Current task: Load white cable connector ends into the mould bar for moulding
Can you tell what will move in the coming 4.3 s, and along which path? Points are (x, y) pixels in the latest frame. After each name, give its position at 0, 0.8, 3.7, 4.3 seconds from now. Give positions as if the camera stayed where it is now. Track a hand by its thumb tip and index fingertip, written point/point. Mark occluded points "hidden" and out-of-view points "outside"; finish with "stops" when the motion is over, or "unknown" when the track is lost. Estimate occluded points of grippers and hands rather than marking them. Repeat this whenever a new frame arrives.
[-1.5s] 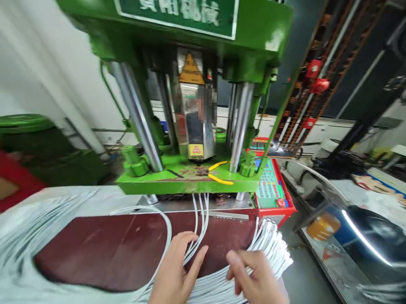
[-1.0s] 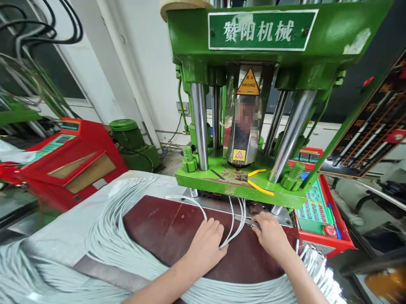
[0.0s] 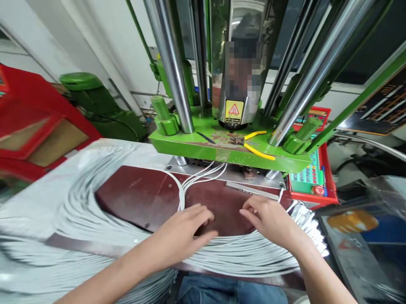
steel mould bar: (252, 191) (252, 191) (249, 188) (256, 203)
bunch of four white cables: hidden (222, 231) hidden (248, 244)
left hand: (213, 227)/(211, 222) (210, 228)/(200, 240) unknown
right hand: (245, 207)/(246, 210) (231, 240)/(234, 230) (249, 196)/(253, 188) (247, 193)/(240, 192)

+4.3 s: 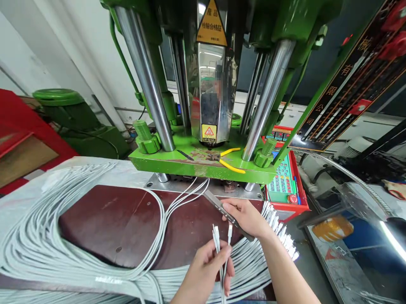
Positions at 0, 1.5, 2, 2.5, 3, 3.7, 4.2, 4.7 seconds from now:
steel mould bar: (227, 215) (233, 215) (233, 219) stops
left hand: (232, 243)/(230, 256) (227, 234)/(229, 238) (234, 238)/(227, 250) (233, 241)/(226, 249) (231, 240)/(226, 247) (219, 233)/(219, 239) (224, 235)/(222, 246) (224, 229)/(223, 238)
right hand: (221, 206)/(216, 206) (227, 208)/(219, 203) (226, 212)/(217, 208) stops

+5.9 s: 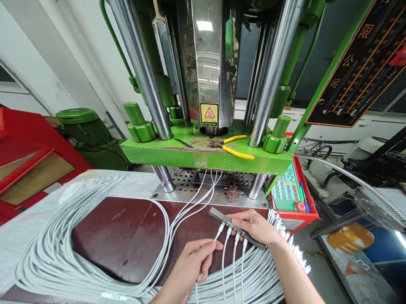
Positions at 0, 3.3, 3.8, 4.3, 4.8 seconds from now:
steel mould bar: hidden (222, 221) (233, 236) (233, 239) (231, 242)
bunch of four white cables: (180, 217) (229, 270) (242, 298) outside outside
left hand: (216, 240)/(220, 248) (225, 251)/(243, 266) (216, 216)/(225, 227) (219, 217)/(227, 225) (223, 218)/(226, 237)
right hand: (231, 221)/(222, 219) (256, 196)/(247, 204) (276, 213)/(260, 217) (270, 261)/(261, 234) (265, 267)/(254, 235)

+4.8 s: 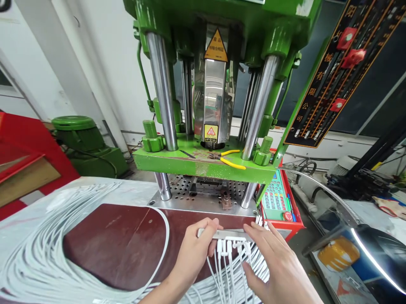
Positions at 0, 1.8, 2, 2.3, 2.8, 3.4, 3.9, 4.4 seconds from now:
steel mould bar: hidden (212, 233) (212, 233) (212, 233) (212, 233) (209, 229) (219, 212) (236, 202)
steel mould bar: (225, 235) (272, 205) (266, 201) (224, 215) (202, 214) (207, 213) stops
bunch of four white cables: (227, 272) hidden (154, 237) (136, 214) (157, 213) stops
bunch of four white cables: hidden (221, 264) (221, 264) (221, 264) (221, 264) (219, 263) (225, 254) (240, 255)
right hand: (252, 256)/(244, 229) (278, 211)/(277, 220) (270, 209)/(276, 224) (228, 219)/(233, 228) (205, 217)/(208, 213) (227, 221)/(226, 219) (229, 222)/(228, 215) (239, 203)/(245, 215)

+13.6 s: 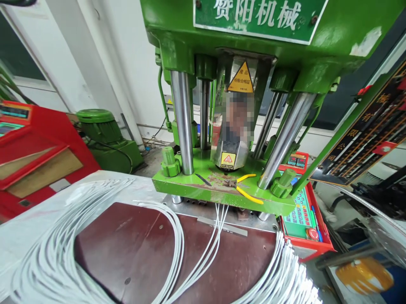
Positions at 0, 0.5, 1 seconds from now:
steel mould bar: (222, 226) (226, 230) (239, 241)
bunch of four white cables: (211, 249) (212, 247) (190, 226)

